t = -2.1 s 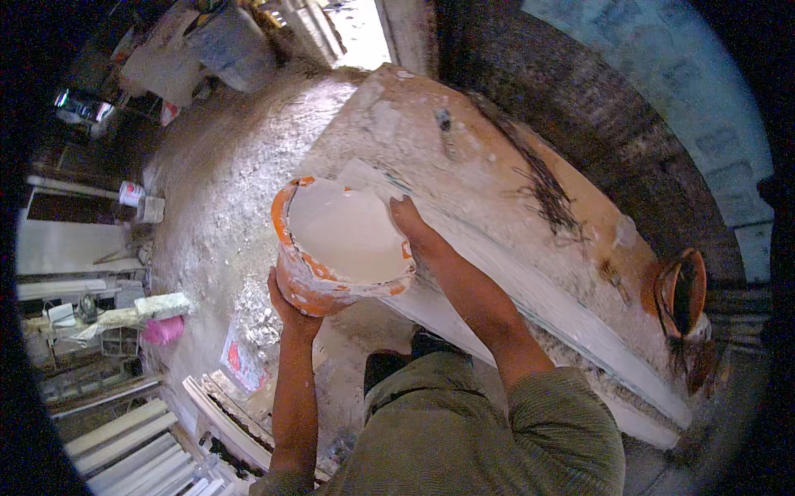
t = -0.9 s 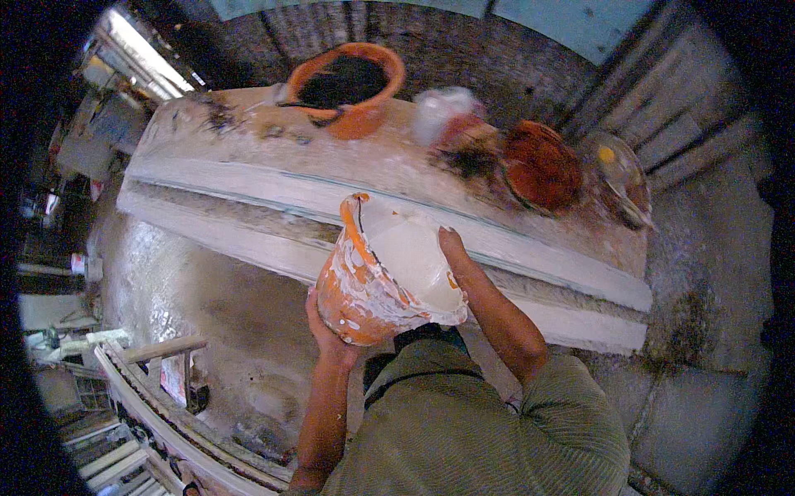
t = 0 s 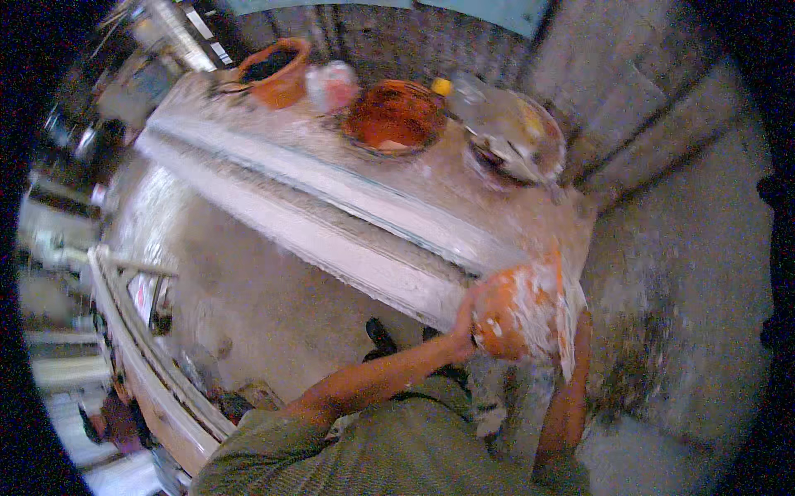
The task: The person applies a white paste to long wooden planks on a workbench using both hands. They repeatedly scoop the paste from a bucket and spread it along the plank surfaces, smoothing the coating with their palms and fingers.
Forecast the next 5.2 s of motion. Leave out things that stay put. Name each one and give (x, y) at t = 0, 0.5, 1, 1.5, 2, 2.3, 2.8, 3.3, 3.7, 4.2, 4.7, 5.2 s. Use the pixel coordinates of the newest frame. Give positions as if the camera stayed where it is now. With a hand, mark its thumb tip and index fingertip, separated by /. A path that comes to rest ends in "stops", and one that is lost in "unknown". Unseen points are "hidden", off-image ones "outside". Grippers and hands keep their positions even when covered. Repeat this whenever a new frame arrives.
orange bucket coated with white paste: (528, 311) (442, 245) (221, 195) (140, 200) (117, 185) (114, 175) (137, 132) (184, 81) (211, 80) (198, 82) stops
left hand: (474, 283)/(505, 291) (366, 240)/(399, 237) (206, 222)/(221, 212) (137, 222)/(147, 214) (120, 200)/(128, 194) (119, 181)/(126, 178) (138, 138)/(144, 137) (175, 92)/(182, 90) (151, 109)/(153, 106) (141, 152)/(143, 154) (149, 133)/(146, 137) (168, 142)/(161, 146)
right hand: (568, 322)/(559, 324) (514, 230)/(511, 237) (324, 139)/(333, 143) (203, 118)/(212, 117) (164, 109)/(170, 107) (158, 112)/(163, 110) (206, 104)/(210, 98) (197, 86)/(200, 90) (220, 84)/(223, 88) (153, 139)/(155, 128) (159, 146)/(161, 146) (180, 157)/(182, 155)

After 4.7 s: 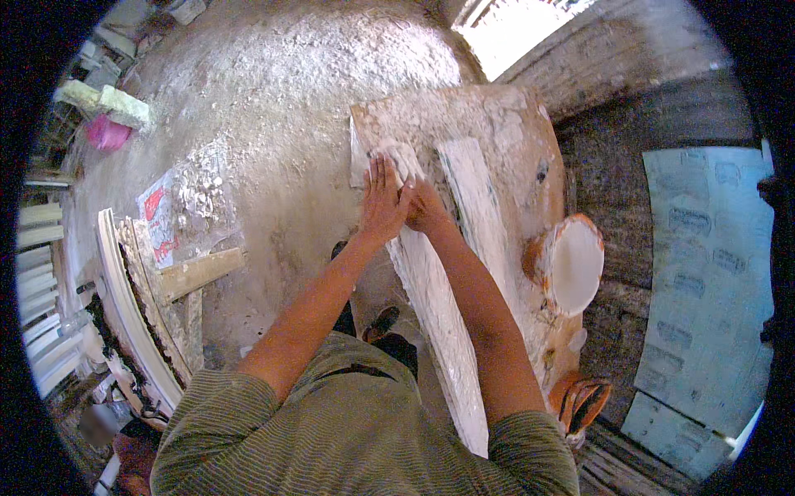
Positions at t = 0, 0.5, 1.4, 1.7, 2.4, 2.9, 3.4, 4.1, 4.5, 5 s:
left hand: (410, 184)/(384, 159) (455, 329)/(433, 304) (490, 454)/(484, 444) (494, 473)/(489, 466) outside outside outside/(486, 495) (489, 474)/(481, 463) (479, 449)/(470, 433) (442, 359)/(428, 336)
right hand: (392, 204)/(390, 197) (433, 325)/(434, 315) (475, 443)/(476, 436) (481, 466)/(482, 460) outside outside/(489, 495) outside (475, 463)/(478, 456) (465, 438)/(467, 430) (430, 346)/(434, 343)

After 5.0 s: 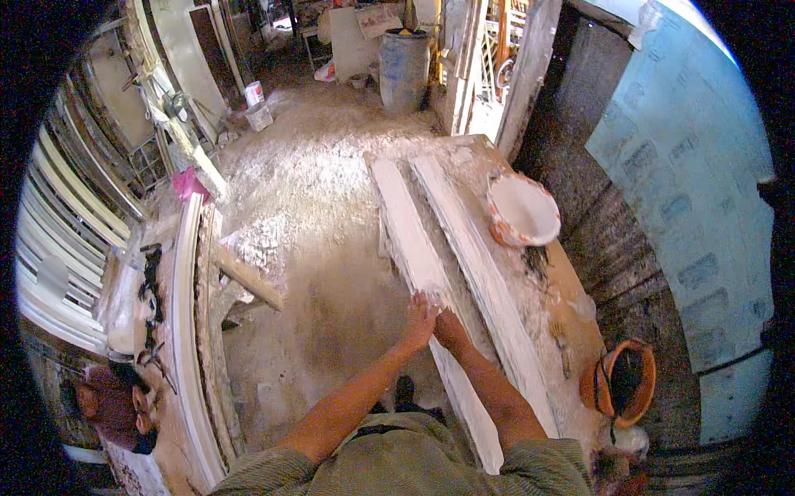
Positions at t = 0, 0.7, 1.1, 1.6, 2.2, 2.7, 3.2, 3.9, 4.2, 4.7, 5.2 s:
right hand: (433, 326)/(437, 326) (388, 199)/(394, 200) (422, 198)/(429, 188) (440, 234)/(446, 234) (489, 345)/(494, 336) (527, 438)/(532, 429) outside outside outside outside outside

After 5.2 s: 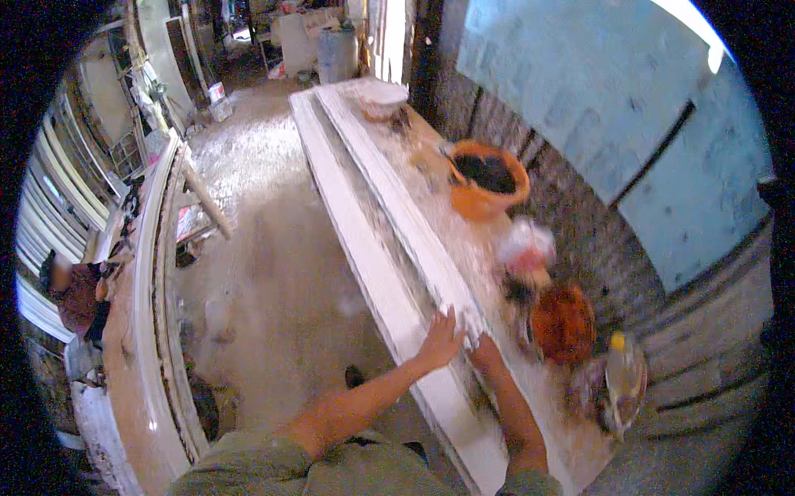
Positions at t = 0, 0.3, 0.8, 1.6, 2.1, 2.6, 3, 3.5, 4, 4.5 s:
dark cord loop: hidden hidden hidden hidden hidden hidden hidden hidden (410, 164) (368, 103)
dark cord loop: hidden hidden hidden hidden hidden hidden hidden hidden (403, 158) (349, 109)
left hand: (464, 332)/(447, 308) (418, 254)/(407, 238) (338, 143)/(336, 141) (326, 92)/(329, 98) (319, 91)/(322, 96) (321, 93)/(322, 97) (338, 102)/(342, 104) (333, 103)/(336, 105) (332, 99)/(336, 102) (350, 106)/(355, 107)
right hand: (463, 348)/(473, 327) (424, 265)/(433, 247) (359, 162)/(367, 153) (347, 164)/(354, 164) (321, 119)/(327, 121) (333, 145)/(340, 150) (367, 169)/(376, 168) (412, 157)/(419, 162) (412, 154)/(417, 157) (357, 100)/(360, 103)

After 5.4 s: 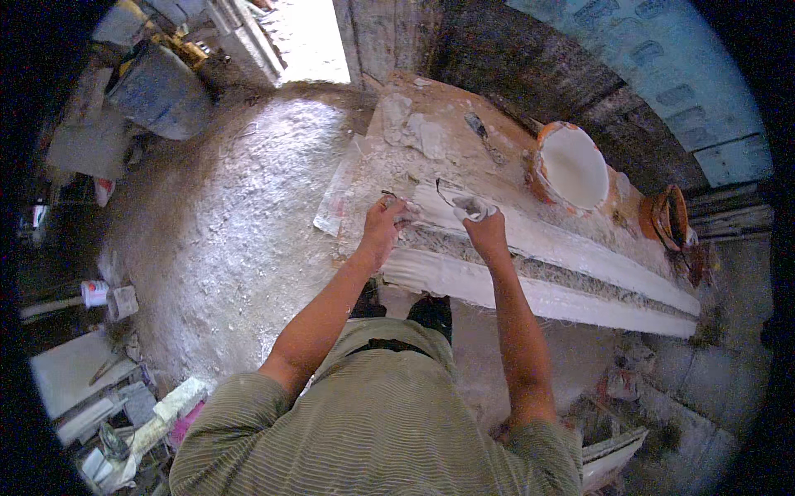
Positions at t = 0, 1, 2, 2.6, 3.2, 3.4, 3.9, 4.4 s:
dark cord loop: (447, 198) (416, 199) (430, 201) stops
dark cord loop: (394, 198) (391, 205) (368, 263) (354, 251) (366, 249) (361, 248) (355, 247) (348, 249)
left hand: (402, 202)/(406, 200) (409, 207)/(406, 209) (376, 274)/(373, 266) (365, 260)/(361, 250) (377, 258)/(373, 250) (370, 260)/(364, 252) (362, 259)/(359, 252) (356, 260)/(355, 250)
right hand: (458, 214)/(460, 205) (432, 220)/(434, 210) (394, 276)/(398, 268) (384, 284)/(396, 268) (449, 268)/(463, 262) (466, 277)/(489, 280) (420, 296)/(442, 283) (379, 291)/(397, 289)

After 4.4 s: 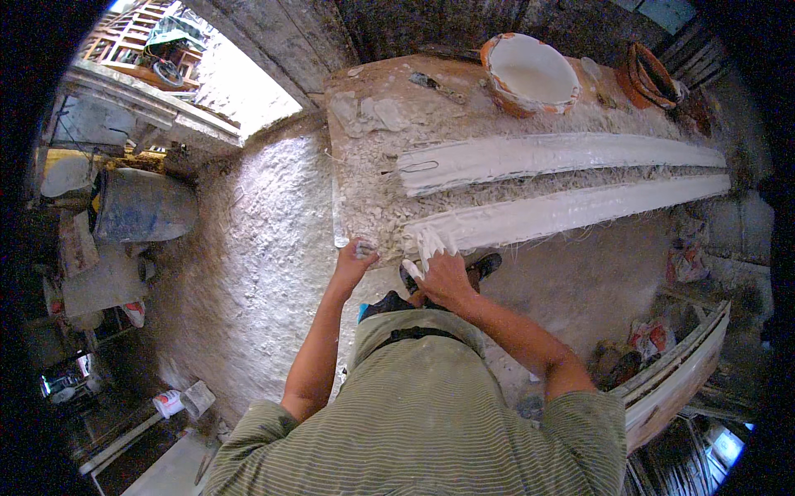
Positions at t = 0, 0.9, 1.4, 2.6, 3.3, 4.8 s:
left hand: (377, 256)/(372, 247) (410, 242)/(408, 218) (455, 259)/(468, 227) (560, 237)/(561, 212) (530, 253)/(543, 227) (533, 251)/(545, 223)
right hand: (410, 273)/(428, 264) (453, 238)/(467, 237) (547, 218)/(555, 225) (564, 203)/(574, 211) (570, 207)/(573, 217) (561, 203)/(561, 210)

